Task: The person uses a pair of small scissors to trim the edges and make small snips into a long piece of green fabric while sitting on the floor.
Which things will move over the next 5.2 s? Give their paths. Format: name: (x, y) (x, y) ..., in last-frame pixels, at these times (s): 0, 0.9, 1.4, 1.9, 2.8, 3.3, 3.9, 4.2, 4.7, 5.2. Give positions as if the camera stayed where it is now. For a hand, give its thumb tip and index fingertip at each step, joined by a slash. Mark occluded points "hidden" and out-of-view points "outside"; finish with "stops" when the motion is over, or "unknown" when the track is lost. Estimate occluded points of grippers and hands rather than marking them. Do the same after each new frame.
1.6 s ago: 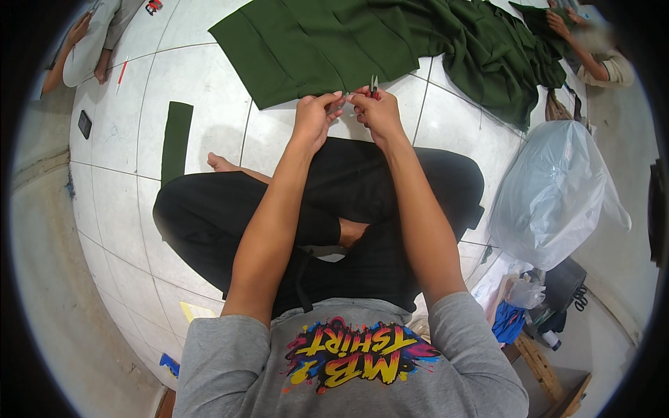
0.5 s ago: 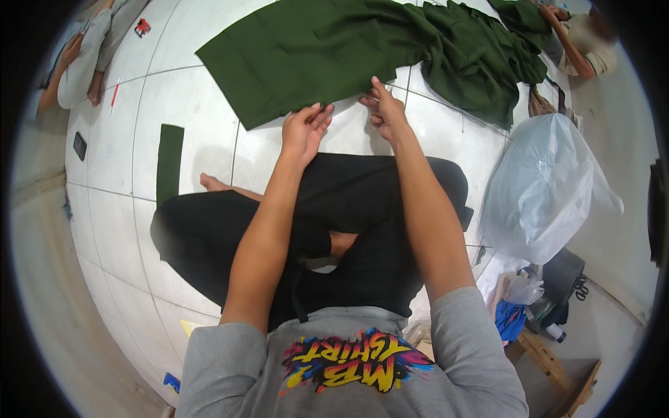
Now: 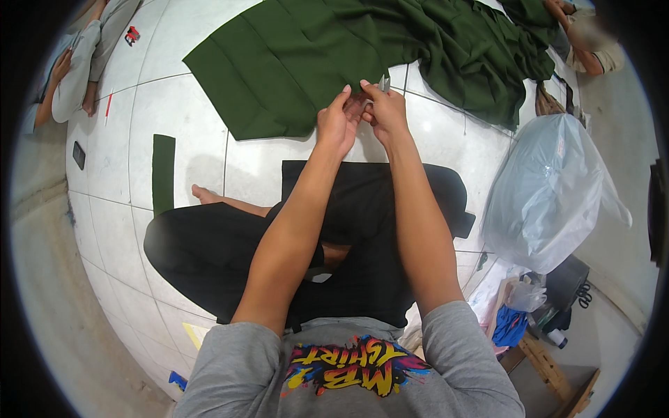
small scissors: (384, 85) (376, 87) (376, 86) (378, 91) (431, 142) (442, 151) stops
left hand: (345, 85)/(354, 90) (341, 88)/(344, 88) (342, 88)/(344, 90) (339, 87)/(342, 89) (314, 130)/(309, 114) (327, 123)/(326, 119) (329, 129)/(327, 107) (319, 122)/(317, 118) (336, 150)/(338, 141) (281, 128)/(284, 117)
right hand: (363, 82)/(367, 90) (354, 95)/(357, 92) (353, 93)/(359, 92) (359, 98)/(358, 101) (435, 140)/(442, 133) (367, 108)/(375, 109) (364, 83)/(365, 87) (361, 112)/(359, 115) (334, 129)/(332, 134) (344, 130)/(341, 128)

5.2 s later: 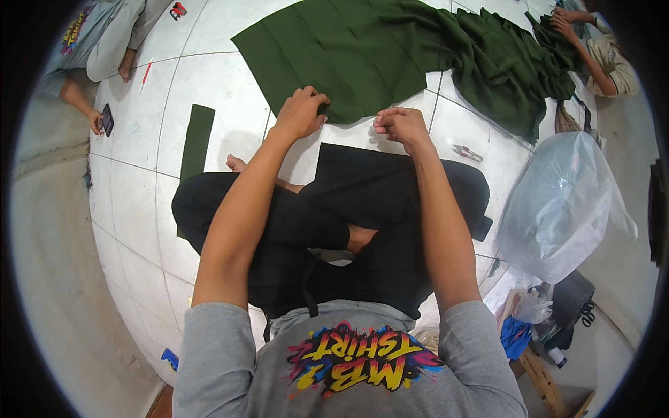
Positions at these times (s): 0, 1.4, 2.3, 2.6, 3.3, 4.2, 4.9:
bunch of green thread: hidden hidden hidden (398, 175) (427, 202) hidden (476, 178)
left hand: (323, 113)/(326, 104) (347, 144)/(347, 150) (363, 56)/(337, 31) (363, 60)/(339, 31) (359, 64)/(338, 39) (354, 52)/(336, 34) (331, 50)/(329, 40)
right hand: (381, 122)/(379, 121) (363, 126)/(359, 131) (381, 140)/(375, 145) (412, 182)/(406, 189) (426, 224)/(422, 218) (446, 273)/(443, 267) (467, 200)/(467, 166)

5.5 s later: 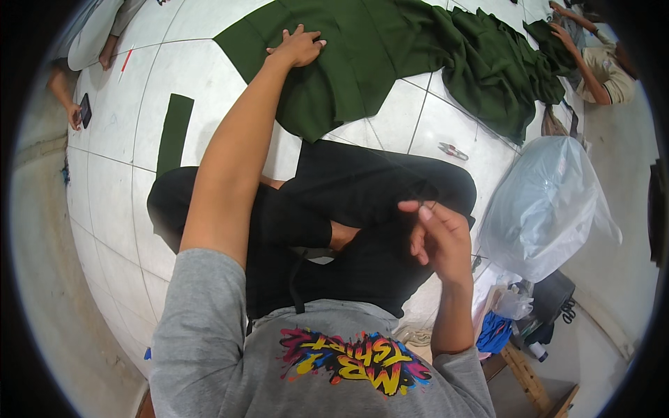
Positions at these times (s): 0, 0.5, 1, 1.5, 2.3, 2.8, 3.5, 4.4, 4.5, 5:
bunch of green thread: (429, 206) (385, 119) (351, 120) (362, 135) (351, 121) (349, 121) (361, 129) (394, 176) (399, 175) (421, 130)
right hand: (429, 205)/(412, 198) (368, 123)/(383, 129) (335, 123)/(343, 134) (350, 137)/(358, 143) (337, 121)/(337, 129) (332, 117)/(334, 121) (342, 129)/(345, 133) (375, 177)/(377, 181) (380, 175)/(380, 181) (402, 121)/(419, 141)

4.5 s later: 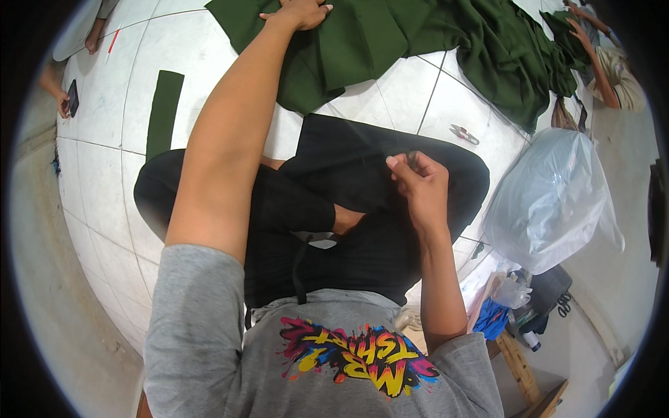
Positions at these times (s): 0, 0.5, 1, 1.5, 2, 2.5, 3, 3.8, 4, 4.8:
bunch of green thread: (412, 160) (437, 112) (399, 75) (347, 101) (356, 100) (366, 96) (386, 96) (372, 84) (378, 100) (431, 186)
left hand: (330, 6)/outside (318, 76)/(304, 64) (312, 98)/(306, 98) (326, 101)/(319, 102) (321, 76)/(340, 58) (322, 48)/(329, 45) (318, 55)/(337, 39) (335, 1)/outside unknown
right hand: (391, 158)/(390, 165) (418, 101)/(433, 124) (388, 75)/(385, 87) (334, 97)/(334, 104) (341, 102)/(342, 103) (352, 100)/(352, 101) (369, 93)/(367, 97) (358, 82)/(357, 87) (368, 100)/(365, 107) (423, 192)/(436, 204)

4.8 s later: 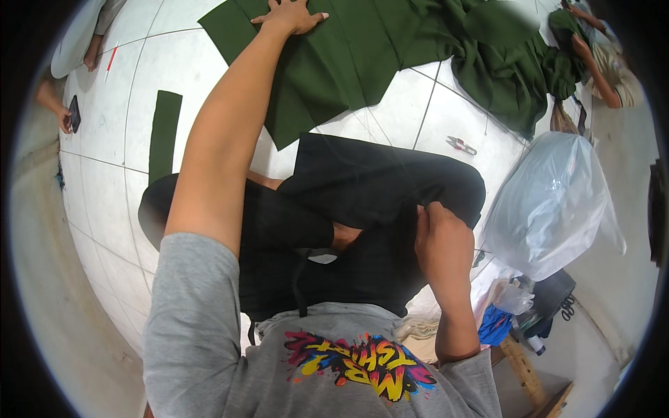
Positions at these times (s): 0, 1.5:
right hand: (418, 209)/(431, 220) (418, 186)/(425, 201)

